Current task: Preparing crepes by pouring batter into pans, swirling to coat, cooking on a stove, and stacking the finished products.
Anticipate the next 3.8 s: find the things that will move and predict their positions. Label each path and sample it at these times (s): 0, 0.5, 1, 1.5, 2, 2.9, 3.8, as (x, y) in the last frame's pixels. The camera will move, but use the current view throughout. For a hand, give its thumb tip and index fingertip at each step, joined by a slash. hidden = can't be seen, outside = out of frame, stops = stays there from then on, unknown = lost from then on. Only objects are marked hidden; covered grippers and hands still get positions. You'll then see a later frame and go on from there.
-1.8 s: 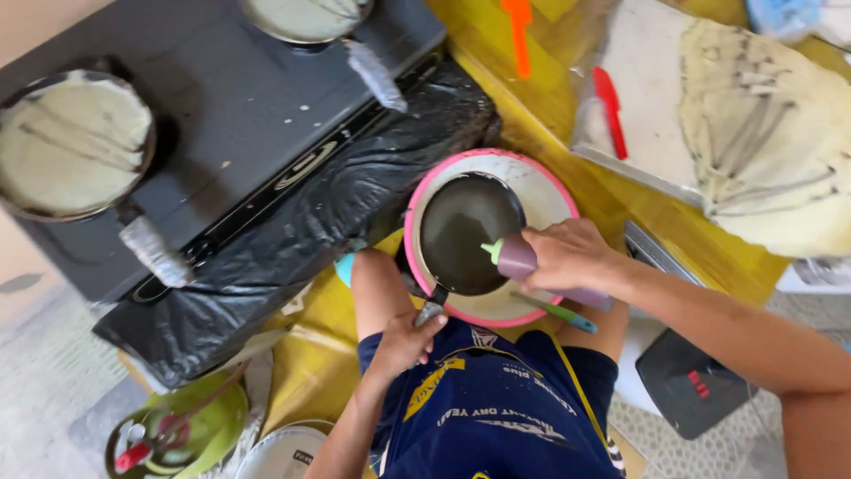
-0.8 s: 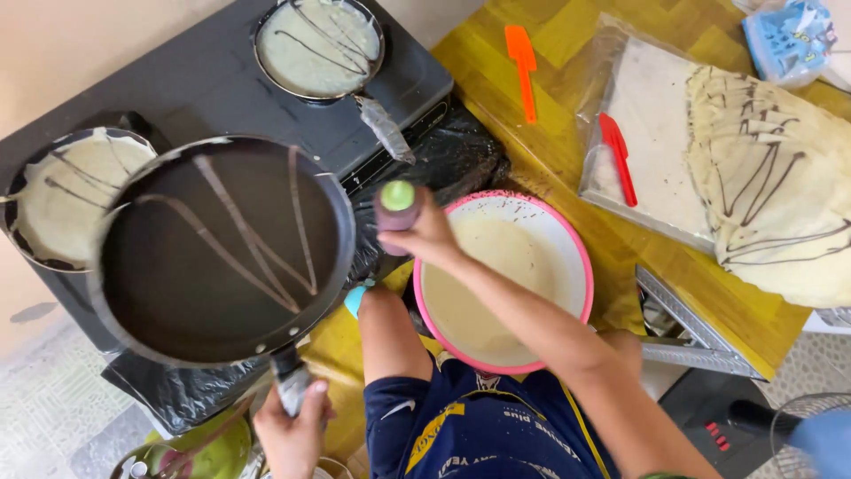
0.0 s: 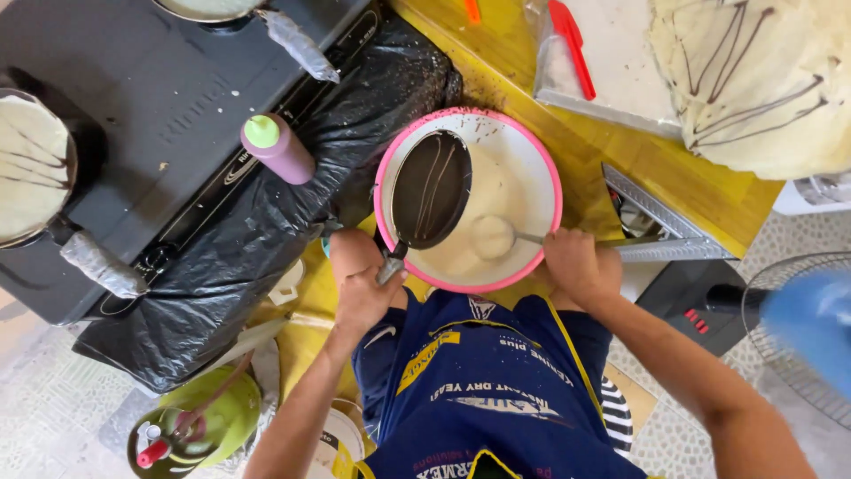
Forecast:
small black frying pan with wrapped handle: (431, 189) (439, 168) (409, 148) (417, 125) (497, 187) (537, 169) (469, 188)
ladle with green handle: (525, 238) (544, 218) (508, 150) (505, 160) (540, 175) (590, 143) (516, 263)
left hand: (406, 275)/(380, 285) (406, 246)/(377, 253) (400, 221)/(402, 248) (434, 235)/(442, 249) (469, 224)/(457, 250) (486, 266)/(484, 283) (388, 267)/(393, 267)
right hand: (558, 251)/(555, 253) (604, 245)/(606, 231) (573, 200)/(562, 172) (584, 211)/(568, 183) (588, 229)/(591, 200) (637, 216)/(639, 182) (535, 274)/(543, 280)

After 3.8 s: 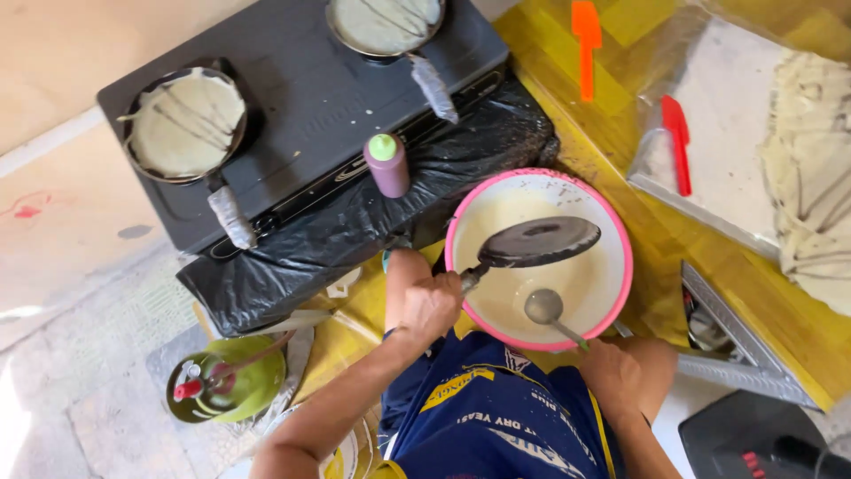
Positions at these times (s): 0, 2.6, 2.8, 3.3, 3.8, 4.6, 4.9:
small black frying pan with wrapped handle: (540, 242) hidden hidden (192, 126) stops
small black frying pan with wrapped handle: (185, 124) outside (818, 108) (256, 214) (402, 222) (564, 253) (386, 188)
chocolate squeeze bottle with green cap: (387, 165) (387, 165) (387, 165) (387, 165) (492, 218) (656, 311) (512, 197)
ladle with green handle: (564, 329) (578, 346) stops
left hand: (444, 291)/(449, 292) (373, 320)/(374, 299) (513, 283)/(519, 285) (334, 333)/(329, 332) (395, 321)/(387, 344) (509, 328)/(501, 345) (393, 313)/(390, 328)
right hand: (581, 345)/(587, 354) outside (763, 251)/(720, 249) (417, 209)/(445, 176) (471, 227)/(506, 191) (619, 312)/(654, 283) (491, 213)/(516, 172)

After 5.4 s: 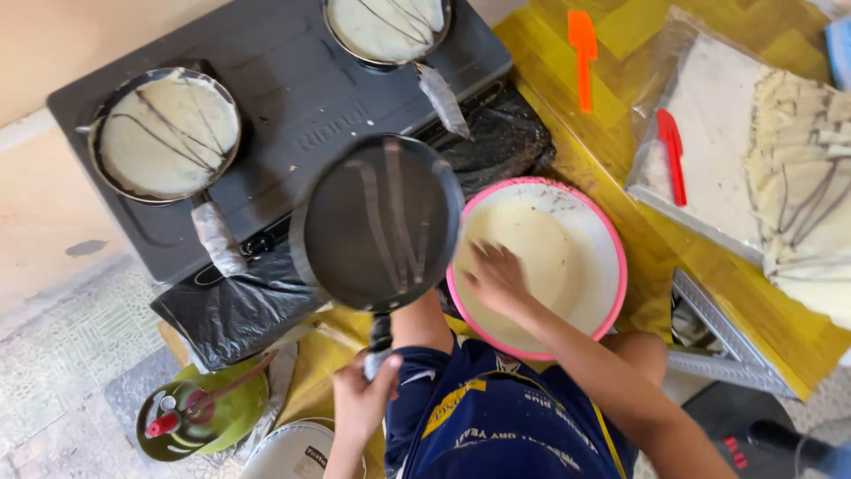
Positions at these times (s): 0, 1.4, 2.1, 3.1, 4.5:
small black frying pan with wrapped handle: (379, 222) (509, 212) (573, 200) (633, 269) (534, 230)
ladle with green handle: hidden (619, 248) (620, 270) (661, 265) (576, 352)
left hand: (395, 358)/(389, 381) (480, 277)/(472, 303) (538, 287)/(537, 310) (555, 344)/(546, 361) (490, 311)/(470, 313)
right hand: (463, 278)/(476, 243) (671, 310)/(673, 283) (683, 336)/(682, 312) (690, 337)/(710, 312) (538, 213)/(536, 186)

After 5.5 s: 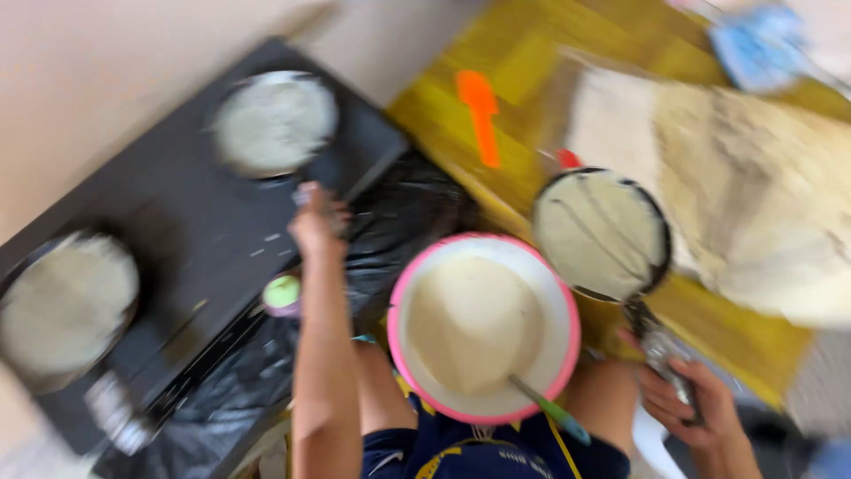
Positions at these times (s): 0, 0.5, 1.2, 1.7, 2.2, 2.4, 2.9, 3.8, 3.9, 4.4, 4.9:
small black frying pan with wrapped handle: (601, 234) (771, 212) (791, 166) (548, 163) (570, 170) (416, 177) (164, 386) (507, 352) (492, 340) (90, 342) (439, 259)
chocolate squeeze bottle with green cap: (282, 297) (282, 297) (282, 297) (282, 297) (282, 297) (282, 297) (294, 288) (595, 419) (590, 426) (306, 290) (305, 292)
red silicone spatula: (569, 161) (569, 161) (569, 161) (569, 161) (569, 161) (569, 161) (569, 161) (569, 161) (569, 161) (569, 161) (579, 193)
left hand: (314, 183)/(331, 195) (296, 190)/(318, 199) (348, 262)/(390, 260) (602, 329)/(570, 288) (578, 310)/(580, 299) (449, 330)/(446, 326) outside (466, 442)/(457, 454) (450, 437)/(444, 448) (256, 466)/outside (417, 380)/(405, 399)
right hand: (672, 366)/(626, 338) (761, 333)/(805, 304) (840, 304)/(848, 249) (597, 294)/(563, 313) (618, 300)/(589, 326) (550, 295)/(544, 287) (276, 311)/(307, 267) (560, 431)/(583, 386) (545, 421)/(576, 379) (301, 318)/(319, 265) (594, 230)/(593, 211)

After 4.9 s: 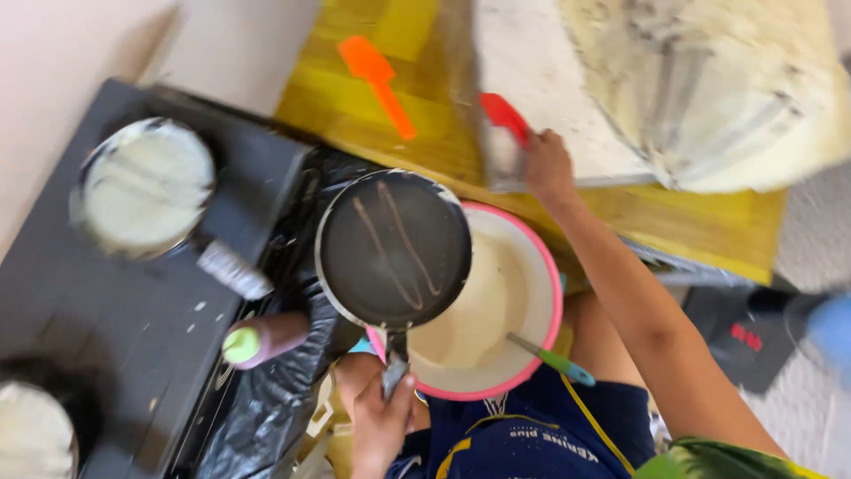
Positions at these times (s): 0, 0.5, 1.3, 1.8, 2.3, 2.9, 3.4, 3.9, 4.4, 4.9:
small black frying pan with wrapped handle: (394, 249) (724, 425) outside outside outside (812, 478) (406, 270) (389, 243) (411, 325) (414, 309)
ladle with green handle: (543, 355) (543, 355) (543, 355) (543, 355) (543, 355) (543, 355) (543, 355) (543, 355) (529, 340) (545, 337)
red silicone spatula: (513, 125) (747, 472) outside outside outside outside (562, 203) (504, 125) (508, 131) (508, 131)
left hand: (411, 379)/(407, 400) (642, 446)/(610, 445) outside outside outside outside/(662, 470) (441, 408)/(432, 410) (431, 373)/(428, 386) (417, 422)/(418, 448) (402, 397)/(388, 415)
right hand: (539, 159)/(533, 140) outside outside outside outside outside (584, 246)/(586, 211) (517, 203)/(519, 177) (560, 342)/(559, 347) (628, 355)/(615, 330)

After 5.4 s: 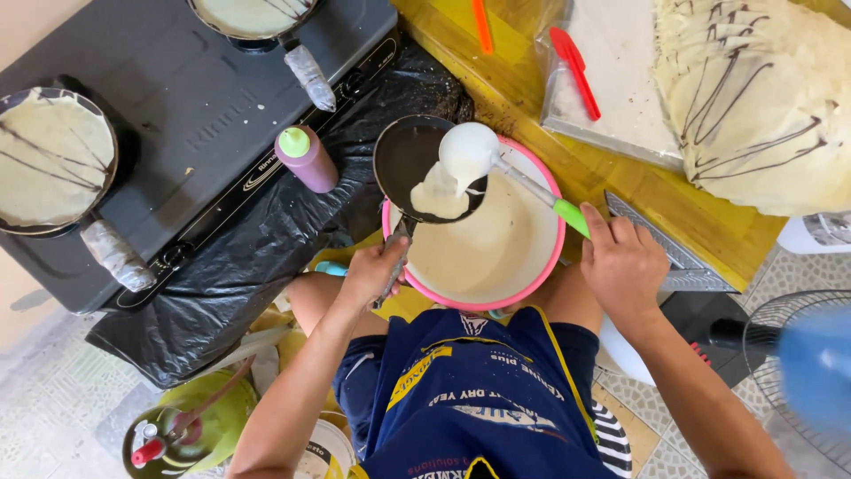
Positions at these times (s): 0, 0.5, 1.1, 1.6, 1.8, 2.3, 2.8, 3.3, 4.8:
small black frying pan with wrapped handle: (45, 160) (45, 160) (45, 160) (45, 160) (45, 160) (45, 160) (45, 160) (52, 158) (765, 98)
small black frying pan with wrapped handle: (428, 169) (441, 148) (523, 210) (533, 195) (520, 192) (498, 218) (478, 200) (428, 133) hidden
ladle with green handle: (525, 184) (525, 191) (551, 208) (581, 191) (587, 193) (521, 282) (514, 285) hidden (538, 281)
left hand: (406, 240)/(407, 264) (444, 252)/(449, 268) (474, 268)/(459, 285) (475, 275)/(467, 291) (463, 271)/(456, 288) (404, 274)/(407, 278) (426, 271)/(408, 276) (332, 231)/(339, 245) unknown
right hand: (596, 238)/(588, 209) (604, 250)/(592, 223) (605, 264)/(609, 239) (631, 267)/(642, 232) (632, 268)/(644, 239) (523, 298)/(530, 290) (502, 286)/(518, 269) (69, 233)/(89, 244) (736, 214)/(778, 183)

